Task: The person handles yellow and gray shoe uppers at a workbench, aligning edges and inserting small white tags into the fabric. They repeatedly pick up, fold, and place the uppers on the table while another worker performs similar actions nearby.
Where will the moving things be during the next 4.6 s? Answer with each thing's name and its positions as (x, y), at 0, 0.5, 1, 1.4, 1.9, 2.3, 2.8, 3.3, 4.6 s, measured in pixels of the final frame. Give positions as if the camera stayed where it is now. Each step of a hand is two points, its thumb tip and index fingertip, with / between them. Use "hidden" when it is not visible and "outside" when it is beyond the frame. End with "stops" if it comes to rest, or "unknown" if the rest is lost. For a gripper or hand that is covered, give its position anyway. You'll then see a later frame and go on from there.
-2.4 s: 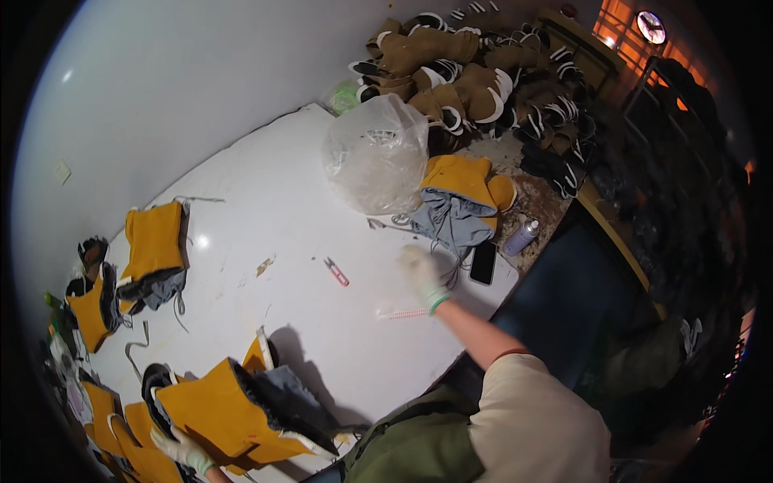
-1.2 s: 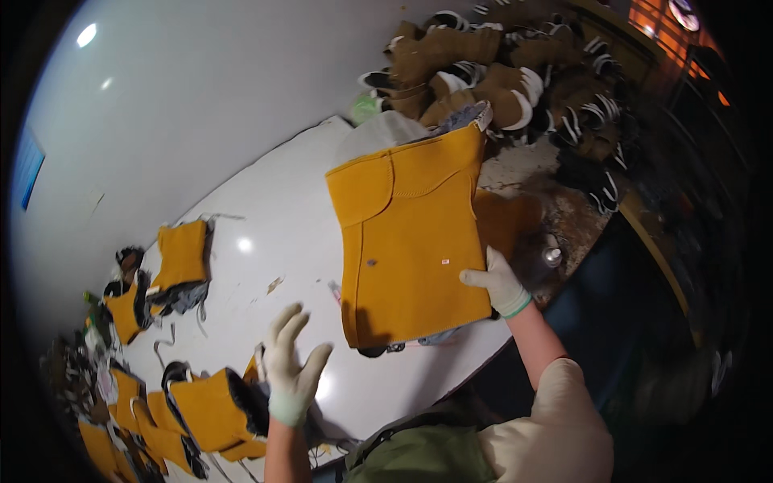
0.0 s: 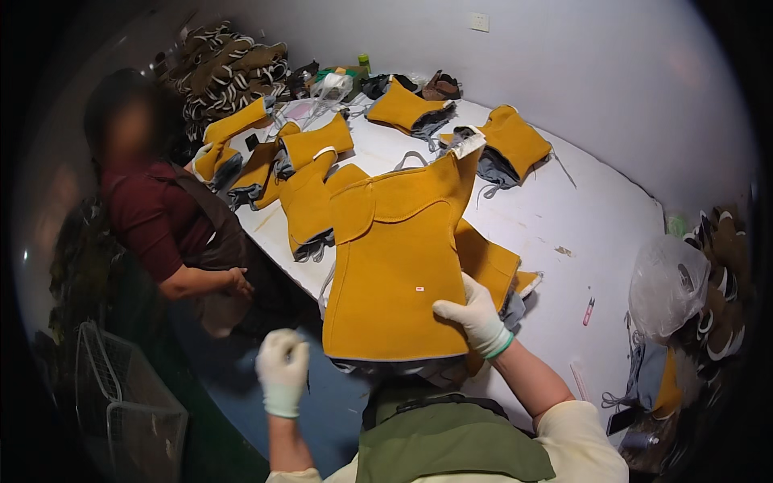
yellow boot upper with gray cuff: (396, 263) (403, 252) (405, 252) (404, 250) (406, 250) (405, 248) (405, 246) (409, 247) (406, 256)
left hand: (304, 345)/(300, 340) (417, 302)/(412, 291) (416, 301)/(411, 291) (417, 302)/(414, 294) (414, 300)/(411, 292) (414, 298)/(413, 293) (414, 297)/(411, 290) (414, 293)/(411, 289) (413, 304)/(419, 288)

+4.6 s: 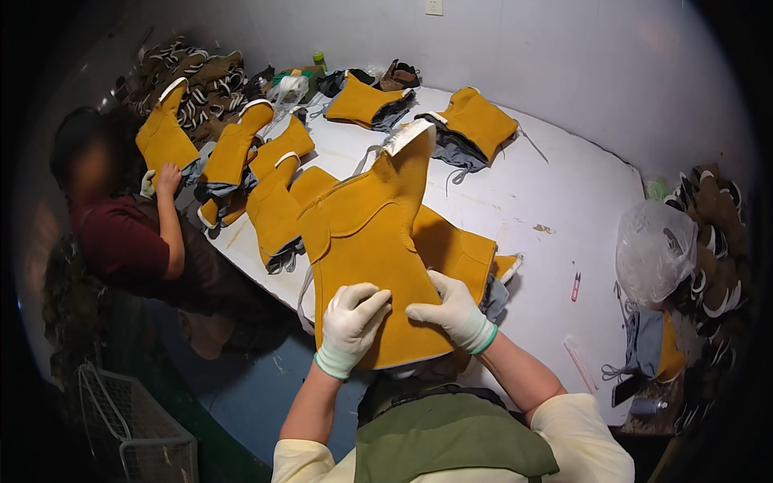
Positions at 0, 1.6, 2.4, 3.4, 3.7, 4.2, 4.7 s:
yellow boot upper with gray cuff: (372, 260) (387, 269) (395, 265) (424, 251) stops
left hand: (386, 309)/(388, 292) (365, 322)/(366, 323) (309, 345)/(299, 313) (377, 315)/(392, 308) (388, 332)/(390, 319) (327, 314)/(336, 313) (323, 325)/(334, 323)
right hand: (408, 308)/(403, 282) (430, 305)/(425, 279) (439, 280)/(431, 260) (389, 316)/(389, 304) (383, 322)/(383, 312) (389, 346)/(383, 337) (367, 379)/(370, 371)

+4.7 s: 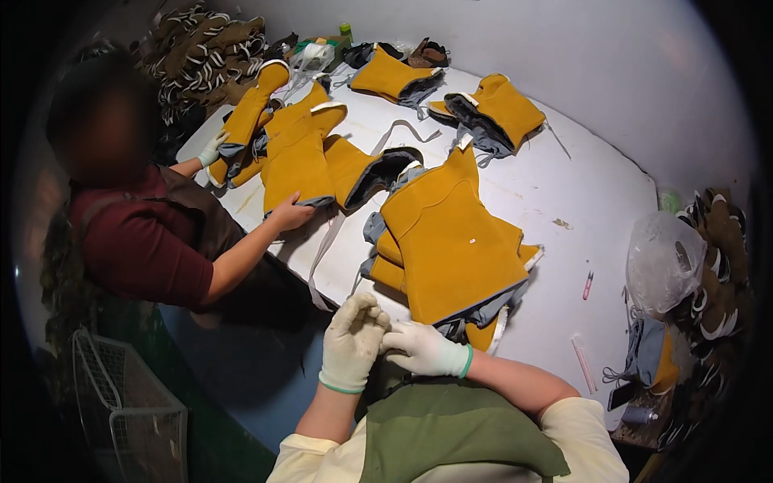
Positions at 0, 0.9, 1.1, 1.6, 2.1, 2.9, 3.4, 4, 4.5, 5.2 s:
white glove with green cuff: hidden (415, 356) (451, 345) (522, 288) (512, 295) stops
left hand: (347, 301)/(359, 299) (425, 317)/(460, 298) (476, 327)/(499, 314) (464, 250)/(464, 241) (463, 251)/(464, 245) stops
right hand: (385, 360)/(388, 352) (465, 284)/(457, 291) (528, 269)/(510, 279) (497, 240)/(507, 226) (485, 246)/(488, 233) stops

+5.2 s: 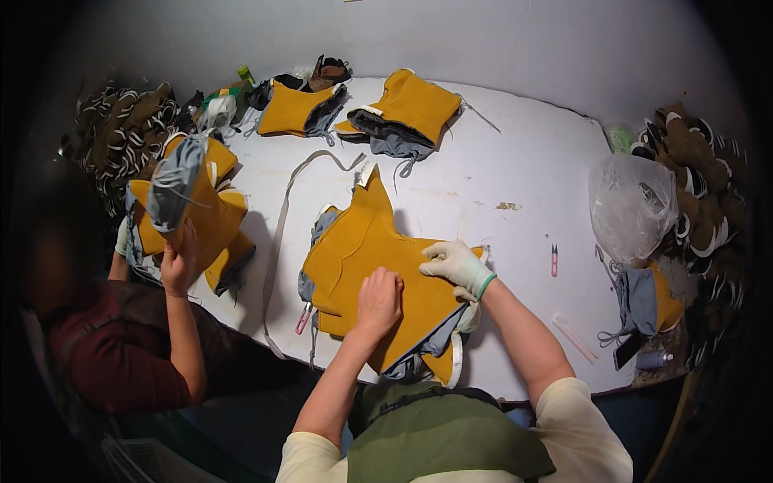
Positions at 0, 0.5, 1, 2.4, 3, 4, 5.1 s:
yellow boot upper with gray cuff: (379, 262) (379, 262) (378, 276) (260, 413) (289, 429) (323, 339) (366, 173)
white glove with green cuff: (467, 309) (470, 310) (469, 307) (470, 350) (463, 339) (427, 379) (473, 274)
left hand: (398, 284)/(396, 283) (374, 301)/(372, 302) (307, 410)/(302, 406) (234, 449)/(234, 426) (265, 457)/(267, 435) (257, 366)/(272, 352) (273, 210)/(286, 201)
right hand: (422, 269)/(425, 255) (423, 269)/(426, 255) (419, 272)/(431, 271) (463, 363)/(459, 344) (408, 341)/(423, 304) (402, 336)/(405, 303) (523, 191)/(470, 199)

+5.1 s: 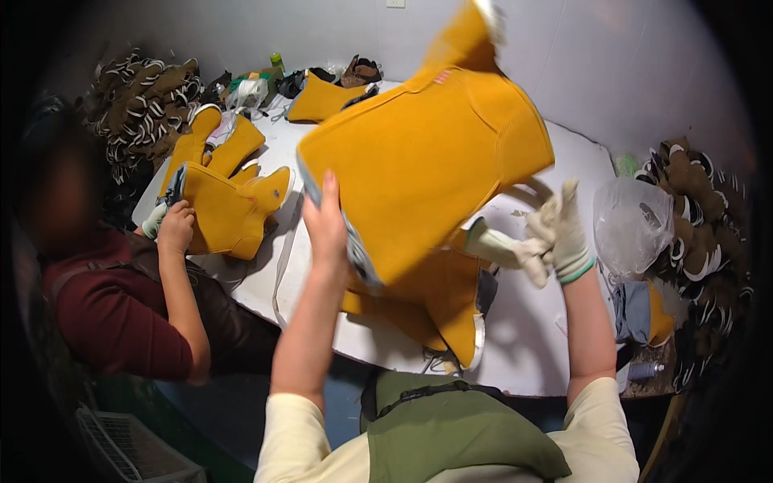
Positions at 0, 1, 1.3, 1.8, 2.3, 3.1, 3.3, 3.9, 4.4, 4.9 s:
yellow boot upper with gray cuff: (417, 157) (451, 224) (432, 234) (420, 245) (412, 247) (403, 248) (407, 247) (405, 247) (399, 245) (404, 253)
white glove with green cuff: (507, 249) (551, 187) (531, 203) hidden hidden (487, 198) (486, 203) (484, 218) (485, 228) (483, 247)
left hand: (331, 175)/(338, 171) (452, 260)/(453, 249) (434, 266)/(433, 256) (421, 274)/(420, 271) (421, 278)/(424, 276) (413, 276)/(419, 275) (411, 277)/(418, 278) (410, 276)/(420, 279) (391, 275)/(389, 272) (377, 271)/(373, 251)
right hand: (554, 181)/(507, 187) (512, 196)/(508, 186) (483, 207)/(490, 197) (461, 215)/(465, 201) (456, 218)/(457, 204) (450, 218)/(451, 205) (442, 218)/(443, 200) (439, 244)/(440, 221) (434, 254)/(436, 231) (432, 270)/(434, 248)

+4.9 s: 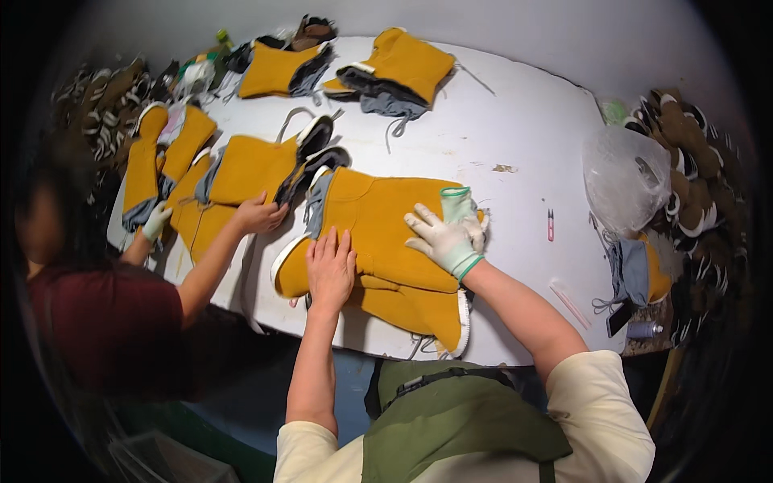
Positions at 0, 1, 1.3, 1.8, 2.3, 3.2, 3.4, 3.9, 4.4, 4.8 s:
yellow boot upper with gray cuff: (643, 269) (634, 271) (642, 266) (668, 252) (623, 256) (595, 282) (594, 279) (568, 280) (565, 276) (563, 273)
white glove with green cuff: (463, 214) (607, 315) (615, 308) hidden hidden (601, 340) (600, 316) (595, 272) (580, 283) (575, 287)
left hand: (348, 255)/(340, 234) (505, 252)/(513, 235) (520, 257)/(527, 239) (623, 274)/(625, 260) (551, 331)/(551, 327) (551, 226)/(543, 204) (565, 229)/(559, 209) (560, 255)/(563, 234) (557, 248)/(557, 236) (555, 245)/(553, 236)
right hand: (407, 245)/(408, 220) (638, 289)/(630, 300) (642, 285)/(632, 284) (656, 289)/(654, 275) (605, 308)/(609, 280) (591, 318)/(597, 281) (626, 232)/(629, 192) (593, 208)/(571, 203) (583, 195)/(554, 205) (580, 195)/(552, 203)

